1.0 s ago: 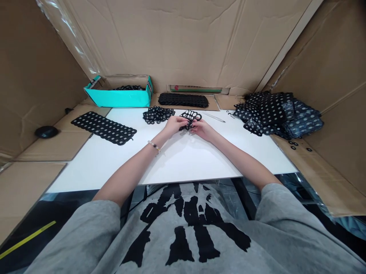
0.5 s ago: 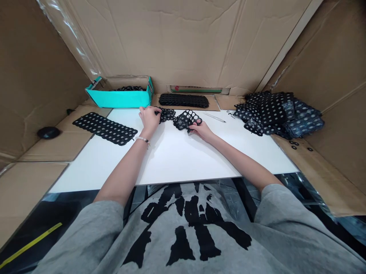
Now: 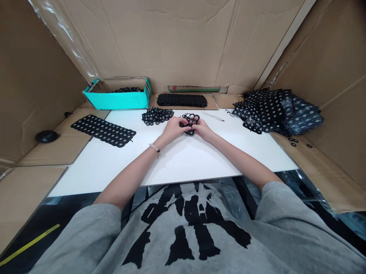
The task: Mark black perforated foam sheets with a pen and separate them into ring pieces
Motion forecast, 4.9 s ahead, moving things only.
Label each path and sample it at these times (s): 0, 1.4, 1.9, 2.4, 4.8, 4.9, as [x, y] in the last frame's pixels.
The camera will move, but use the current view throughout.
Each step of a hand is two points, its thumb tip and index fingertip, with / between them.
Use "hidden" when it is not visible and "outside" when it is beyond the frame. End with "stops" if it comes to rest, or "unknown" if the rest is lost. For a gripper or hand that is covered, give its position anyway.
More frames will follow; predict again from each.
left hand: [191, 128]/[189, 127] [171, 115]/[170, 114] [171, 116]/[171, 112] [186, 126]/[183, 124] [182, 123]/[179, 121] [188, 128]/[185, 125]

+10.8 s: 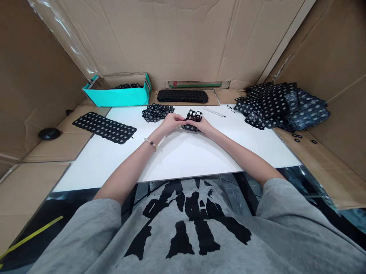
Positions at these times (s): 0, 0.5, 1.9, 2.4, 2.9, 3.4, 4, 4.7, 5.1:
left hand: [190, 124]/[184, 123] [154, 107]/[156, 107] [157, 105]/[156, 109] [187, 126]/[183, 125] [155, 101]/[157, 103] [161, 107]/[163, 104] [183, 124]/[179, 122] [150, 103]/[149, 103] [150, 109]/[150, 108]
right hand: [185, 122]/[188, 121] [189, 121]/[193, 120] [194, 124]/[195, 115] stops

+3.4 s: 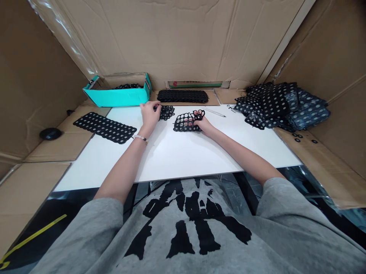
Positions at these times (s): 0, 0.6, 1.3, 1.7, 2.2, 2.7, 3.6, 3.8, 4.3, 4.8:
left hand: [161, 107]/[163, 104] [183, 124]/[179, 122] [151, 103]/[150, 103] [150, 109]/[150, 108] [182, 123]/[180, 124] [183, 125]/[183, 122] [149, 106]/[150, 104] [152, 108]/[153, 108] [185, 124]/[183, 125] unknown

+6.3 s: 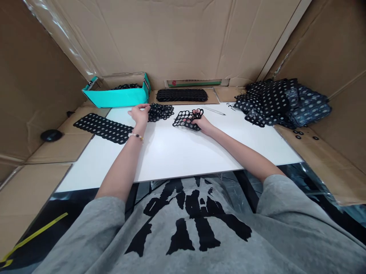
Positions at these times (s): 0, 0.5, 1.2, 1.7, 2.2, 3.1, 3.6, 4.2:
left hand: [153, 102]/[152, 107] [185, 124]/[184, 121] [184, 121]/[182, 118] [162, 104]/[159, 103] [186, 121]/[183, 120] unknown

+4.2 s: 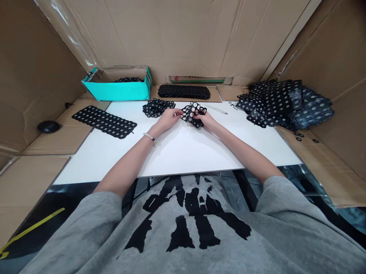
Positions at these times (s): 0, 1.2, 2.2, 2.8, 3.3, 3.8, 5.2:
left hand: [180, 117]/[183, 115] [173, 106]/[172, 107] [177, 110]/[176, 110] [186, 117]/[186, 118] [185, 112]/[184, 115] [185, 114]/[185, 110] [181, 112]/[181, 108]

